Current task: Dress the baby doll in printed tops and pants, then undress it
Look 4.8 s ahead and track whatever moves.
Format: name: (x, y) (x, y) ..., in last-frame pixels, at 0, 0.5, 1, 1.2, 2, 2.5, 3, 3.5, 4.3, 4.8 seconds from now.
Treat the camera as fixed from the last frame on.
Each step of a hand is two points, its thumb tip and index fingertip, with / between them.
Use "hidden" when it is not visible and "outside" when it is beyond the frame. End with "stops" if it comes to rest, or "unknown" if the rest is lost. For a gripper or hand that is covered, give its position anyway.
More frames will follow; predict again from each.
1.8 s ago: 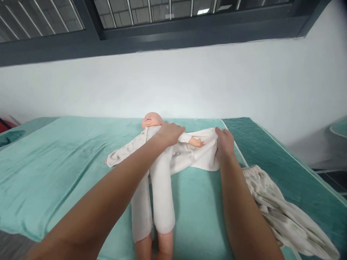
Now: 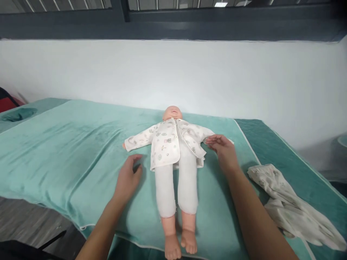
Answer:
left hand: (141, 165)/(143, 157) (153, 171)/(153, 167) (146, 170)/(147, 174) (146, 170)/(147, 167) (150, 175)/(150, 177) (132, 153)/(128, 141) (124, 143)/(126, 135) (119, 147)/(119, 135) (122, 140)/(119, 134) (122, 140)/(120, 134)
right hand: (211, 144)/(210, 140) (198, 161)/(202, 158) (203, 164)/(206, 165) (201, 165)/(201, 155) (189, 169)/(180, 156) (220, 147)/(225, 138) (230, 144)/(230, 140) (215, 137)/(214, 131) (176, 120)/(180, 125) (178, 120)/(180, 125)

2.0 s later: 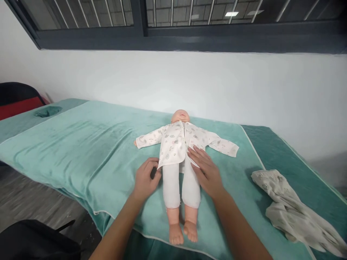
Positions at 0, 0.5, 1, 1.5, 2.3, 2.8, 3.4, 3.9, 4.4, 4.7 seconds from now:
left hand: (158, 169)/(159, 171) (143, 149)/(140, 139) (136, 140)/(137, 134) (131, 144)/(131, 133) (134, 137)/(132, 132) (134, 137)/(132, 132) (134, 136)/(133, 134) (134, 137)/(135, 137) (156, 124)/(158, 124) (167, 125)/(169, 128)
right hand: (194, 166)/(186, 154) (224, 150)/(230, 142) (235, 148)/(236, 144) (220, 139)/(220, 134) (184, 122)/(187, 127) (186, 122)/(187, 126) (178, 127)/(179, 131) (186, 149)/(184, 137) (179, 123)/(183, 126) (187, 119)/(187, 125)

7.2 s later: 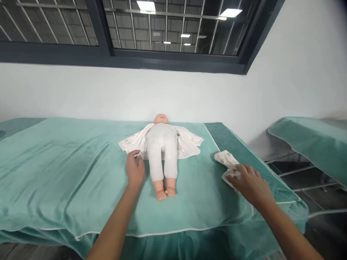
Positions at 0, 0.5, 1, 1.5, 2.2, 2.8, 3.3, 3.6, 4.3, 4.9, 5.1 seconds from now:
white printed baby pants: (232, 170) (183, 159) (155, 173) (162, 158) (160, 172) (164, 168) (169, 167) (162, 167) (160, 167) (160, 169) (162, 172)
left hand: (140, 156)/(141, 152) (166, 161)/(167, 150) (166, 154)/(162, 147) (159, 133)/(140, 129) (168, 156)/(157, 152) (165, 141)/(167, 143) (175, 156)/(175, 154) (164, 135)/(172, 135) (158, 136)/(165, 133) (165, 153)/(167, 148) (172, 163)/(171, 163)
right hand: (229, 173)/(234, 169) (192, 167)/(192, 165) (172, 153)/(170, 139) (178, 130)/(175, 126) (174, 153)/(181, 145) (170, 144)/(172, 146) (175, 128)/(169, 133) (163, 145)/(158, 142) (158, 153)/(152, 148) (169, 148)/(162, 149) (171, 165)/(168, 164)

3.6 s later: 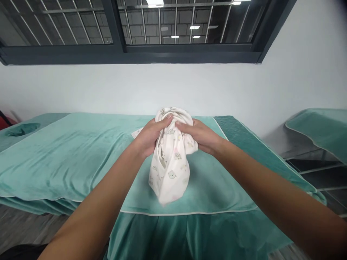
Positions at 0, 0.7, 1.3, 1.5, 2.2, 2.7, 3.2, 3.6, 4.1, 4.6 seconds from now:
white printed baby pants: (171, 153) (168, 151) (170, 152) (174, 158) (175, 183) (175, 183) (174, 172) (170, 165) (170, 155) (168, 153)
left hand: (176, 116)/(182, 119) (170, 119)/(176, 118) (176, 136)/(177, 134) (182, 145)/(181, 147) (184, 174)/(174, 170) (187, 169)/(177, 172) (179, 169)/(182, 159) (175, 148)/(178, 145) (176, 143)/(175, 143) (166, 142)/(167, 142)
right hand: (175, 124)/(170, 125) (170, 133)/(164, 132) (179, 131)/(173, 134) (181, 147)/(178, 148) (181, 175)/(178, 175) (183, 169)/(178, 169) (190, 155)/(188, 153) (190, 149)/(188, 147) (188, 137)/(189, 137) (173, 141)/(172, 140)

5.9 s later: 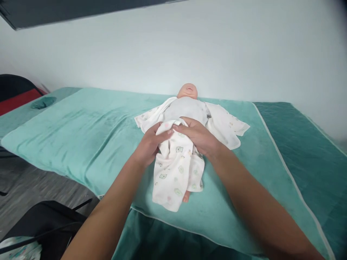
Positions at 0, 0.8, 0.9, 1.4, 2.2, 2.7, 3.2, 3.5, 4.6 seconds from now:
white printed baby pants: (176, 165) (184, 158) (183, 159) (182, 153) (182, 157) (183, 164) (182, 182) (181, 191) (175, 188)
left hand: (175, 132)/(173, 128) (176, 127)/(181, 122) (173, 125)/(180, 122) (176, 132)/(181, 124) (173, 125)/(182, 122) (182, 150)/(186, 152) (178, 191)/(179, 183) (171, 207)/(169, 194) (156, 191)/(162, 177)
right hand: (172, 128)/(173, 129) (175, 134)/(174, 131) (173, 146)/(170, 140) (178, 126)/(175, 125) (177, 150)/(171, 143) (178, 148)/(177, 144) (178, 168)/(173, 167) (179, 175)/(176, 174) (170, 174)/(183, 165)

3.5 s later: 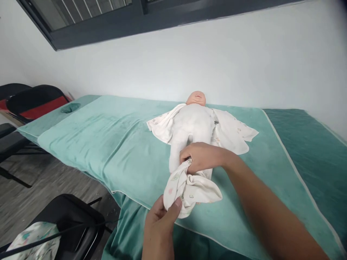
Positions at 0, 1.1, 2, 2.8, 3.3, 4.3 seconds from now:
white printed baby pants: (190, 186) (185, 183) (184, 167) (184, 168) (186, 165) (187, 165)
left hand: (181, 197)/(179, 188) (168, 184)/(172, 174) (167, 157)/(168, 158) (170, 179)/(178, 192) (173, 176)/(171, 177) (176, 147)/(177, 144)
right hand: (188, 173)/(186, 171) (180, 171)/(192, 164) (185, 157)/(190, 154) (180, 154)/(188, 153) (177, 152)/(188, 151) (188, 139)/(190, 136)

